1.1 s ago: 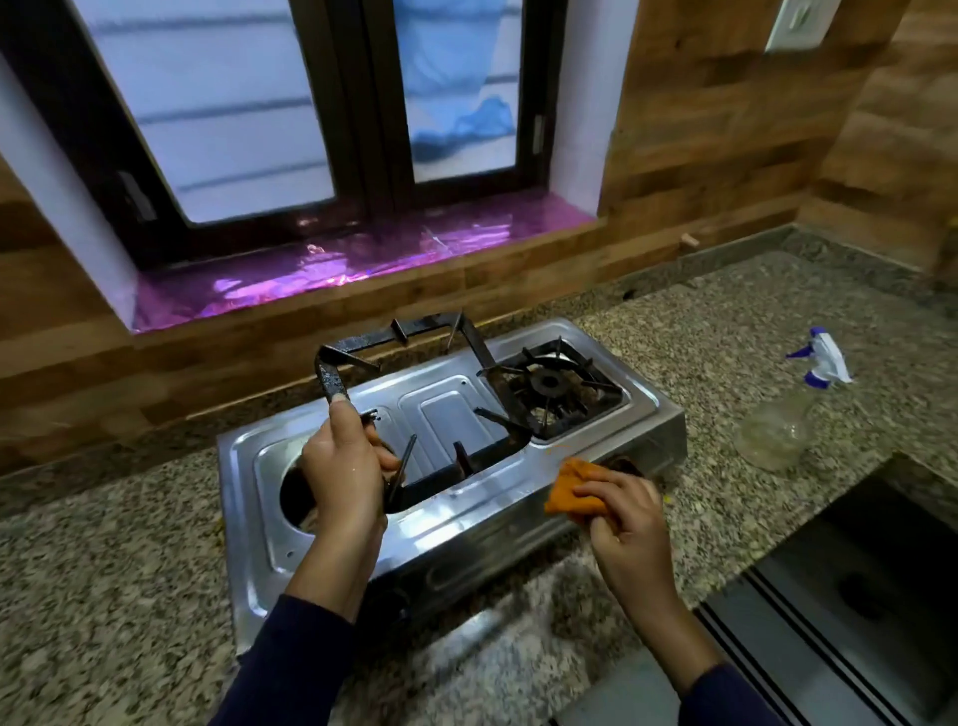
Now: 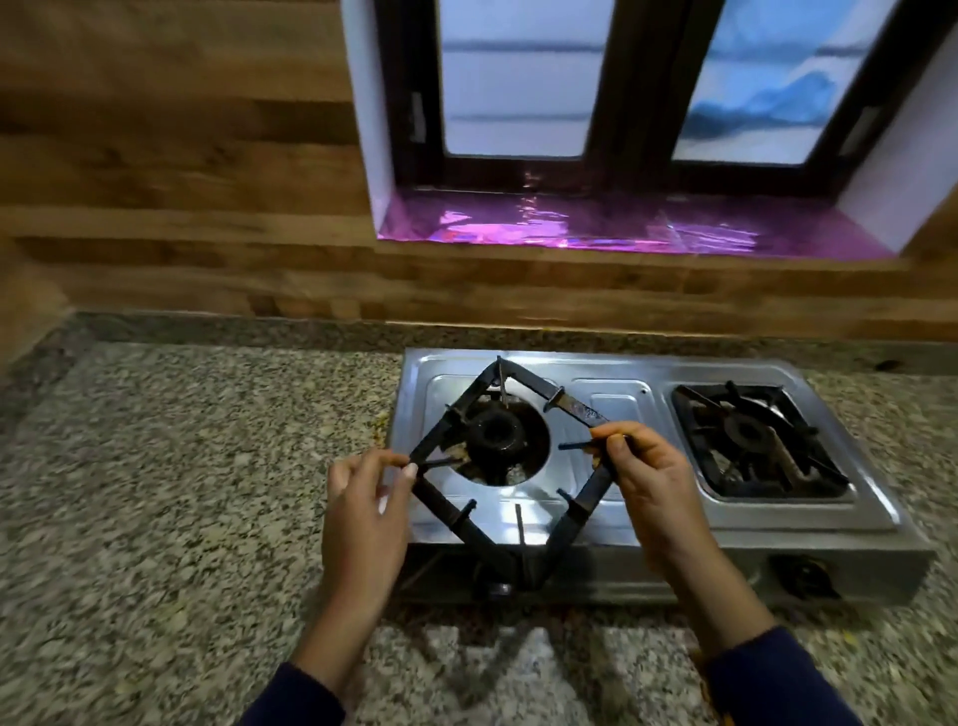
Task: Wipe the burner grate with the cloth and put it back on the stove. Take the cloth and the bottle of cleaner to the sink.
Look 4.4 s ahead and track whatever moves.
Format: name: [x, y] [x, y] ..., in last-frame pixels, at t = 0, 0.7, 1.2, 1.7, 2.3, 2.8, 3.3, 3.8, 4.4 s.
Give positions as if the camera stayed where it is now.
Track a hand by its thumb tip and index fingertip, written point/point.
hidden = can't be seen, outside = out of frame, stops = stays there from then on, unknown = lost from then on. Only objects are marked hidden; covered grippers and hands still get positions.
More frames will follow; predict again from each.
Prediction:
black square burner grate: [512, 472] [492, 429] [496, 431] stops
orange cloth: hidden hidden hidden hidden hidden [717, 626] [730, 664] [741, 698] [754, 713]
left hand: [413, 466]/[411, 462] [433, 476]/[431, 474] [444, 467]/[441, 463] [443, 473]/[442, 470] [455, 473]/[452, 467] [447, 477]/[443, 473] [479, 483]/[472, 459] [681, 699]/[701, 673] [777, 714]/[763, 675]
right hand: [607, 441]/[591, 438] [534, 375]/[533, 373] [539, 383]/[537, 381] [560, 393]/[546, 388] [558, 385]/[543, 383] [556, 390]/[540, 383] [564, 422]/[559, 404] [751, 690]/[772, 683] [784, 715]/[780, 695]

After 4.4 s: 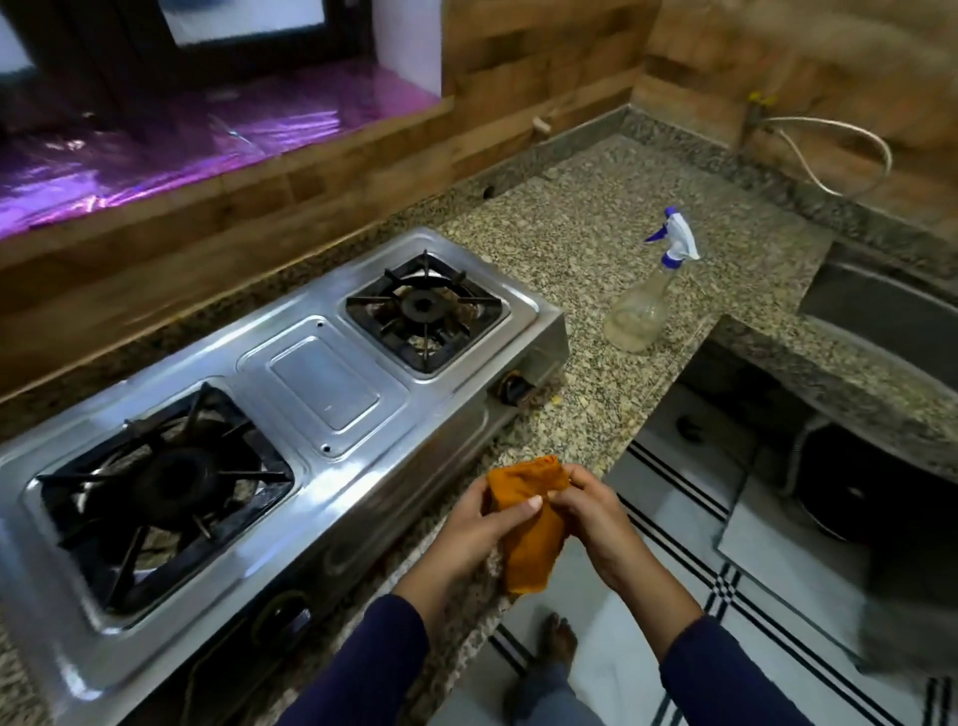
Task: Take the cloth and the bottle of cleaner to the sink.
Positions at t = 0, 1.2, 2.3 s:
orange cloth: [528, 516] [783, 315] [917, 358]
clear spray bottle with white and blue nozzle: [648, 292] [904, 270] outside
left hand: [540, 501]/[524, 479] [761, 317]/[756, 299] [898, 363]/[888, 330]
right hand: [546, 495]/[538, 483] [855, 294]/[845, 303] outside

